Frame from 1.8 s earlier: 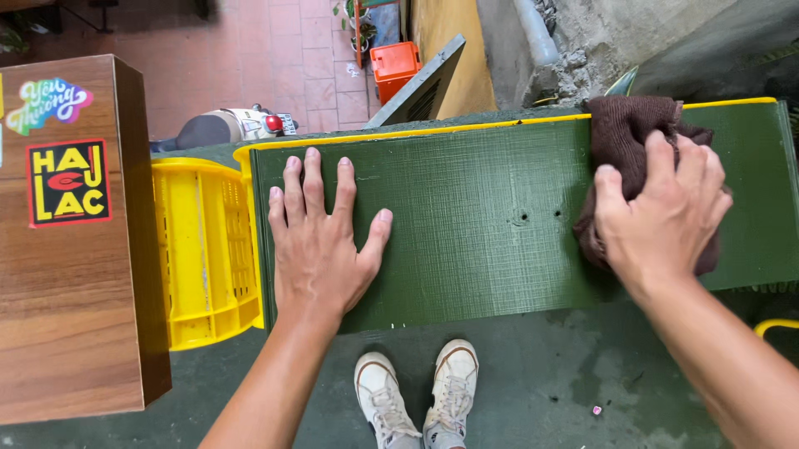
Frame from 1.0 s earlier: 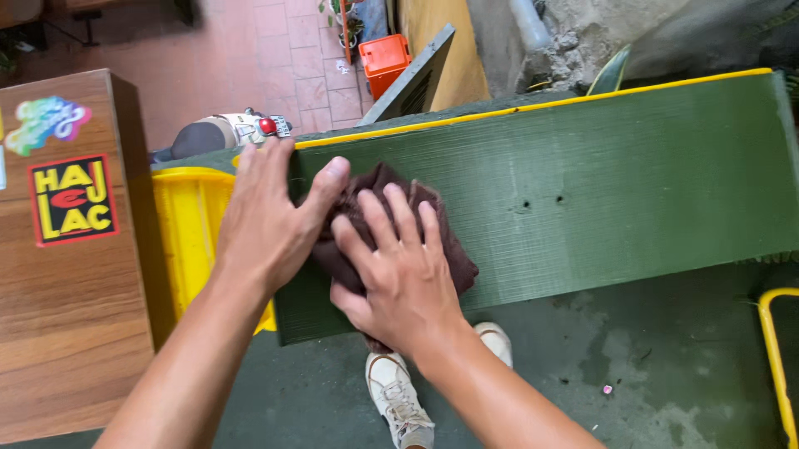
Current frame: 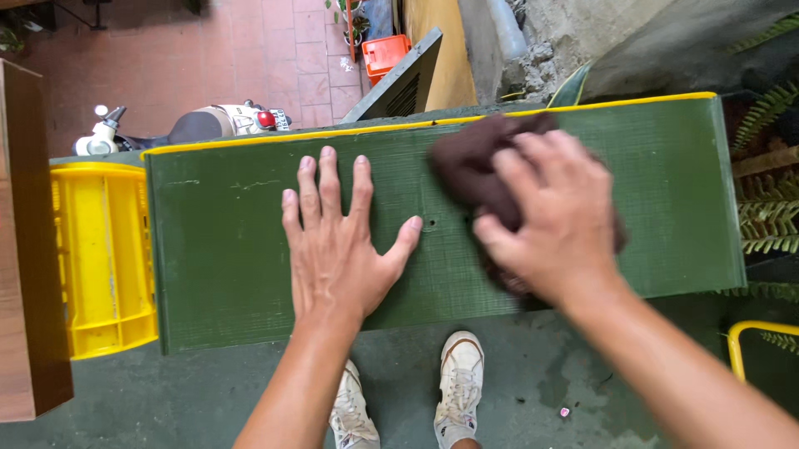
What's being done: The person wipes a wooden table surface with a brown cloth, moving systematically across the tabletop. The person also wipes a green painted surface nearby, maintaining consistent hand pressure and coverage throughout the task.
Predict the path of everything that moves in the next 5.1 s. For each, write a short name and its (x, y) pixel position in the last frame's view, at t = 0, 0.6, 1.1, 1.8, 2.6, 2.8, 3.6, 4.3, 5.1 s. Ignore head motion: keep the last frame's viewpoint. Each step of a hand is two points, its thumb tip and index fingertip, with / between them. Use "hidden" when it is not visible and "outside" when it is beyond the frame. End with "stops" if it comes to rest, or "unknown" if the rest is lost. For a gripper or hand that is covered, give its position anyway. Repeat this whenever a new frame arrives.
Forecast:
brown cloth: (524, 202) (589, 207) (727, 169) (689, 179) (430, 216) (450, 234) (349, 222) (339, 221) (270, 218)
left hand: (415, 225)/(362, 160) (516, 195)/(477, 137) (535, 198)/(488, 132) (535, 199)/(487, 135) (291, 224)/(222, 172) (290, 224)/(221, 172) (278, 222)/(204, 169) (182, 192)/(169, 207) outside/(117, 156)
right hand: (489, 215)/(511, 155) (546, 217)/(581, 164) (684, 181)/(721, 132) (641, 177)/(682, 139) (379, 218)/(412, 169) (404, 258)/(421, 199) (312, 239)/(327, 180) (296, 215)/(326, 185) (230, 225)/(252, 173)

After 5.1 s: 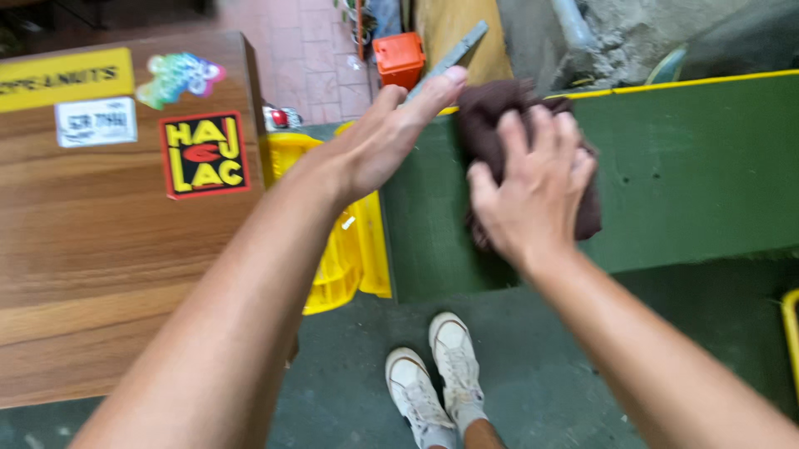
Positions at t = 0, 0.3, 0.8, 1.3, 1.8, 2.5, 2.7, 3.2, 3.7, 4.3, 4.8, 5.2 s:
brown cloth: (527, 165) (458, 253) (522, 182) (325, 209) (114, 249) (71, 174) (144, 183) (116, 213) (41, 281) outside (98, 291) (108, 321)
left hand: (461, 75)/(423, 105) (487, 80)/(418, 95) (460, 85)/(416, 118) (156, 122)/(118, 71) (77, 265)/outside (75, 265)/outside (57, 258)/outside (43, 258)/outside outside outside outside outside
right hand: (478, 174)/(509, 125) (432, 296)/(422, 239) (478, 196)/(492, 147) (298, 206)/(317, 160) (75, 284)/(76, 202) (41, 205)/(23, 124) (112, 209)/(106, 142) (85, 236)/(84, 167) (33, 305)/(6, 232) outside (71, 307)/(81, 249) (100, 342)/(90, 279)

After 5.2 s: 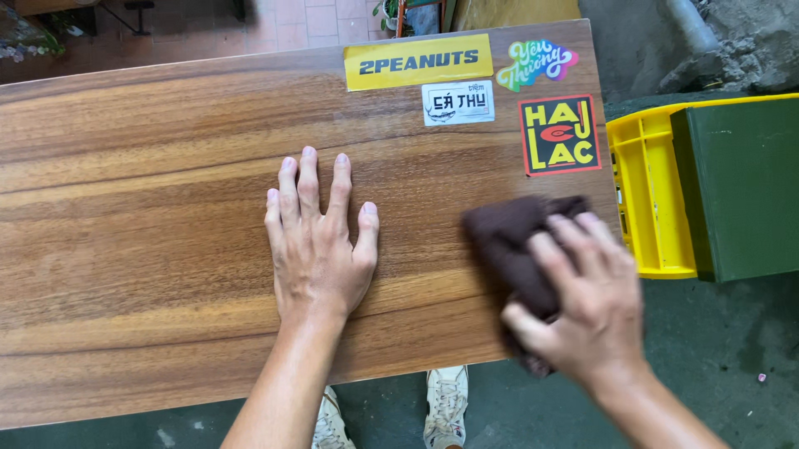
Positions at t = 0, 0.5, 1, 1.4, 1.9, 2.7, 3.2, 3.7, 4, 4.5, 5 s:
brown cloth: (546, 277) (463, 244) (491, 151) (504, 136) (390, 149) (283, 210) (374, 223) (283, 254) (326, 233) (191, 230) (300, 197)
left hand: (369, 208)/(342, 156) (371, 213)/(333, 159) (383, 217)/(331, 160) (384, 218)/(331, 158) (250, 194)/(182, 133) (233, 197)/(163, 134) (130, 245)/(65, 179) (118, 264)/(40, 203) (118, 263)/(40, 201) (127, 254)/(48, 191) (125, 255)/(46, 193)
right hand: (510, 300)/(533, 236) (422, 270)/(441, 203) (441, 162)/(481, 110) (467, 158)/(489, 96) (344, 176)/(369, 109) (248, 232)/(262, 165) (338, 229)/(371, 177) (259, 275)/(273, 208) (289, 231)/(324, 184) (162, 257)/(159, 184) (265, 211)/(290, 153)

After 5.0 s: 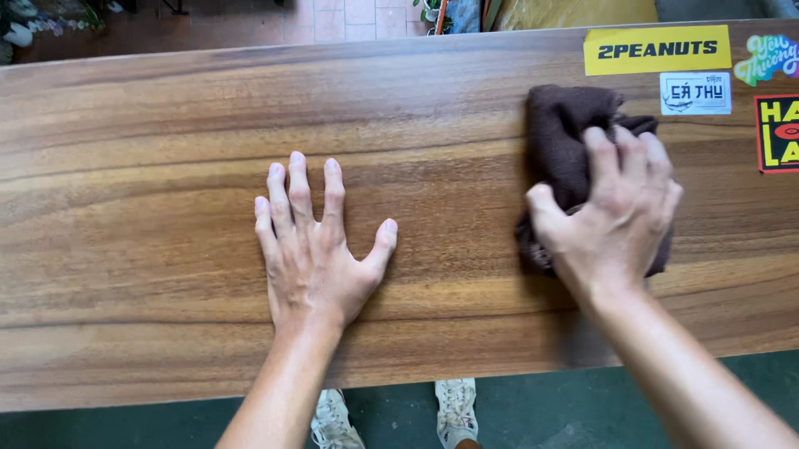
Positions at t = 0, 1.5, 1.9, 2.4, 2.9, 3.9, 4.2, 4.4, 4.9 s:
brown cloth: (593, 181) (550, 195) (357, 215) (467, 231) (387, 189) (312, 176) (309, 254) (393, 223) (189, 315)
left hand: (391, 228)/(332, 163) (307, 236)/(238, 175) (296, 238)/(226, 179) (290, 239)/(219, 181) (289, 231)/(216, 172) (227, 209)/(177, 163) (207, 222)/(147, 168) (171, 229)/(126, 173) (133, 217)/(90, 163)
right hand: (537, 193)/(586, 135) (503, 208)/(541, 154) (320, 232)/(345, 172) (433, 242)/(458, 186) (344, 209)/(378, 152) (264, 193)/(291, 131) (279, 285)/(275, 212) (349, 234)/(375, 175) (141, 357)/(133, 276)

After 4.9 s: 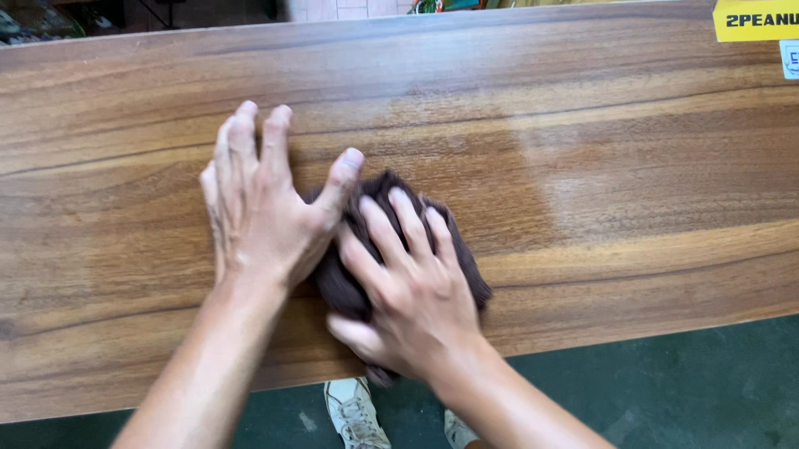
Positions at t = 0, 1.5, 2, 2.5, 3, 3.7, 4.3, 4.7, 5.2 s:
brown cloth: (397, 268) (444, 182) (542, 208) (425, 191) (500, 192) (267, 205) (233, 190) (275, 271) (301, 202)
left hand: (356, 162)/(291, 115) (306, 196)/(243, 142) (300, 200)/(237, 141) (297, 198)/(232, 137) (300, 197)/(240, 140) (198, 166)/(141, 109) (144, 166)/(101, 110) (181, 185)/(140, 121) (203, 219)/(129, 143)
right hand: (343, 316)/(348, 227) (389, 199)/(435, 135) (507, 231)/(542, 159) (374, 215)/(413, 150) (453, 208)/(489, 136) (225, 238)/(231, 158) (179, 220)/(206, 142) (247, 309)/(239, 232) (246, 199)/(297, 147)

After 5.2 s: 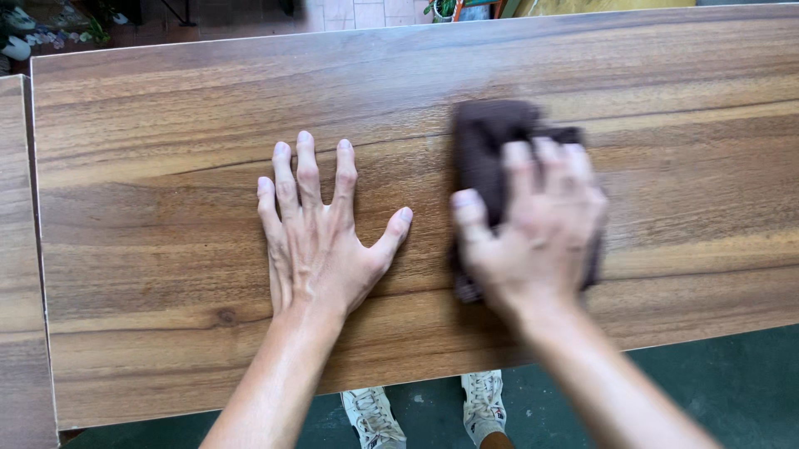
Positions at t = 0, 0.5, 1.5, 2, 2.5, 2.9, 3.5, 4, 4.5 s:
brown cloth: (524, 200) (601, 214) (531, 219) (505, 212) (455, 216) (399, 215) (487, 205) (315, 243) (347, 161)
left hand: (405, 216)/(344, 142) (398, 213)/(334, 138) (406, 212)/(350, 139) (362, 231)/(304, 167) (264, 240)/(190, 180) (261, 239)/(182, 184) (254, 239)/(175, 181) (245, 243)/(163, 186) (207, 236)/(161, 182)
right hand: (466, 197)/(516, 146) (558, 221)/(593, 167) (490, 238)/(516, 165) (453, 221)/(497, 166) (420, 239)/(446, 174) (352, 224)/(388, 170) (460, 209)/(490, 166) (293, 265)/(300, 200) (300, 162)/(330, 110)

